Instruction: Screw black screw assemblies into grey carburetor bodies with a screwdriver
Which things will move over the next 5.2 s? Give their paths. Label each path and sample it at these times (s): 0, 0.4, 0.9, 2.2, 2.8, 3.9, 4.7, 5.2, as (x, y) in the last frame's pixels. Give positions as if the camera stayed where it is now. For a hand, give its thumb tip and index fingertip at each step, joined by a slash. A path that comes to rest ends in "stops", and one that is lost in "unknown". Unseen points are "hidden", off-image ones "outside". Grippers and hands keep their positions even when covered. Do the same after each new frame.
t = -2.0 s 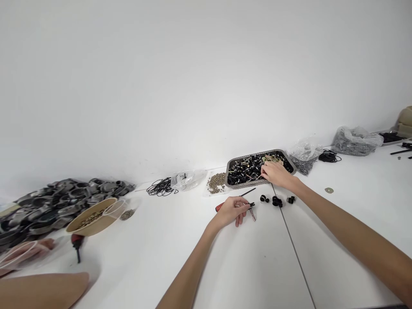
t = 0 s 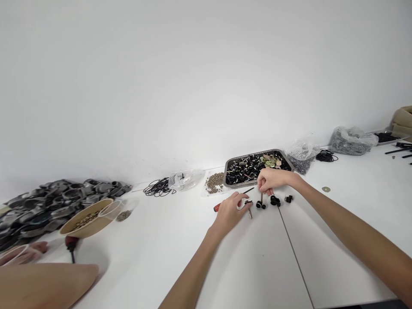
black plastic knob: (288, 199) (288, 199) (288, 199) (288, 199) (288, 199) (288, 199) (289, 199) (272, 191)
long brass screw: hidden hidden hidden hidden (244, 174) (276, 176) (285, 171) (278, 181)
left hand: (250, 202)/(249, 199) (254, 209)/(255, 204) (251, 208)/(253, 208) (247, 201)/(247, 208) (247, 202)/(248, 209) (251, 201)/(255, 199) (285, 203)/(289, 199) (271, 194)/(273, 190)
right hand: (263, 193)/(263, 194) (258, 196)/(258, 198) (254, 201)/(254, 202) (252, 173)/(253, 178) (253, 177)/(248, 178) (279, 176)/(278, 179) (289, 171)/(286, 173) (282, 180)/(280, 182)

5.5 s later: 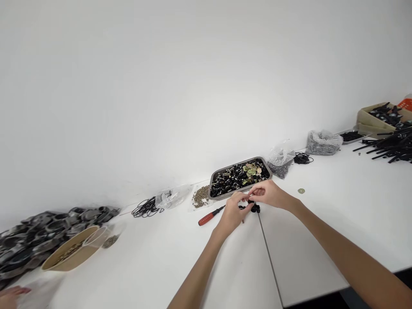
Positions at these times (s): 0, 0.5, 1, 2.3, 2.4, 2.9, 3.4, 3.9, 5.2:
black plastic knob: (250, 202) (248, 201) (244, 200) (236, 207) (236, 207) (236, 208) (237, 209) (235, 207) (241, 209)
left hand: (251, 202)/(252, 200) (248, 203)/(248, 201) (244, 201)/(245, 200) (236, 211)/(237, 204) (236, 212)/(237, 204) (236, 213)/(236, 204) (238, 215)/(237, 206) (231, 208)/(237, 203) (244, 220)/(242, 203)
right hand: (250, 197)/(249, 197) (253, 201)/(249, 201) (249, 197)/(245, 202) (239, 205)/(240, 203) (239, 205)/(241, 205) (242, 202)/(242, 205) (242, 204)/(243, 207) (242, 202)/(242, 205) (248, 202)/(249, 206)

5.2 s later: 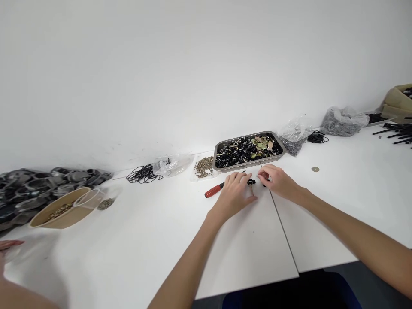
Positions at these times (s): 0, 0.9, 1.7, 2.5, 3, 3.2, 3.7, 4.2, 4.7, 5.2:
black plastic knob: (251, 182) (251, 189) (251, 190) (239, 190) (240, 190) (240, 190) (241, 190) (238, 185) (239, 186) (242, 189)
left hand: (253, 193)/(252, 177) (250, 192)/(250, 191) (254, 193)/(251, 190) (239, 179)/(241, 182) (241, 179)/(243, 182) (241, 179)/(243, 181) (241, 179)/(244, 182) (243, 180)/(246, 183) (243, 181)/(246, 184) (248, 184)/(253, 184)
right hand: (260, 175)/(261, 180) (260, 178)/(261, 183) (255, 190)/(258, 194) (258, 176)/(259, 183) (259, 175)/(257, 182) (260, 176)/(258, 182) (261, 177)/(258, 182) (262, 178)/(259, 183) (263, 176)/(262, 183) (262, 180)/(262, 187)

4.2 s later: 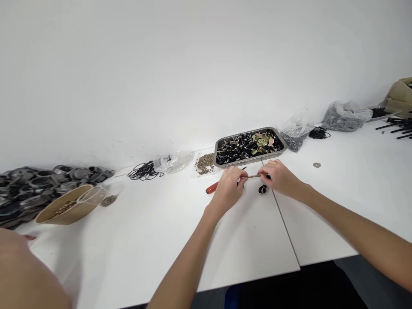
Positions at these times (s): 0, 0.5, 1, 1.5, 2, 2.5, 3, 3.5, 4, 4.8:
black plastic knob: (239, 181) (240, 182) (243, 185) (245, 185) (247, 185) (242, 184) (243, 185) (251, 185) (254, 180) (250, 182)
long brass screw: (253, 176) (253, 176) (254, 180) (256, 181) (255, 178) (253, 176) (248, 184) (247, 181) (250, 173) (250, 191)
left hand: (244, 177)/(247, 179) (244, 177)/(247, 181) (249, 180)/(254, 180) (251, 183)/(258, 188) (251, 181)/(258, 181) (252, 179)/(256, 176) (250, 175)/(249, 173) (249, 171)/(246, 171) (256, 176)/(251, 166) (250, 184)/(254, 184)
right hand: (263, 174)/(260, 179) (264, 172)/(263, 179) (263, 177)/(263, 183) (262, 177)/(265, 187) (261, 179)/(262, 186) (257, 177)/(256, 182) (263, 194)/(262, 190) (250, 191)/(253, 187) (252, 184)/(255, 180) (260, 177)/(254, 176)

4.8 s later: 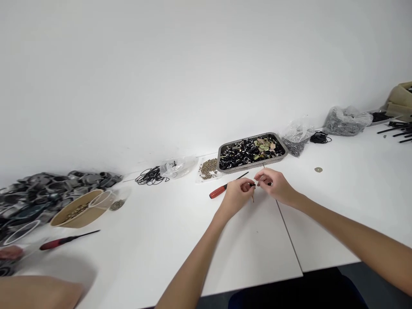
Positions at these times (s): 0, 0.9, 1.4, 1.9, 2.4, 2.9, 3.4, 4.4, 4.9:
black plastic knob: (252, 186) (244, 188) (240, 189) stops
long brass screw: hidden hidden hidden hidden (223, 164) (224, 178) stops
left hand: (252, 188)/(256, 188) (238, 180)/(242, 178) (226, 155)/(229, 154) (240, 150)/(240, 154) (230, 149)/(227, 154) (220, 168)/(216, 177) stops
right hand: (261, 181)/(256, 181) (267, 175)/(261, 176) (268, 171)/(263, 173) (268, 171)/(263, 172) (270, 169)/(266, 170) (267, 171)/(267, 177) (282, 150)/(277, 150) (277, 149)/(276, 150) (275, 152)/(276, 152)

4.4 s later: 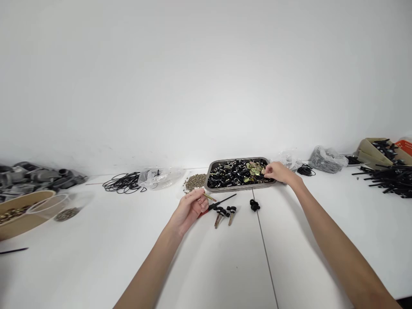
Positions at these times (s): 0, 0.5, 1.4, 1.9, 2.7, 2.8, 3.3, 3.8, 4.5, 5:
long brass screw: hidden hidden hidden hidden hidden hidden hidden (262, 176) (255, 197) (255, 198)
right hand: (267, 176)/(266, 176) (265, 178)/(266, 179) (267, 182)/(267, 177) (274, 175)/(272, 176) (270, 178)/(264, 179) (269, 179)/(265, 179) (264, 166)/(262, 166) (267, 174)/(263, 175) (258, 196)/(256, 195) (258, 200)/(257, 199)

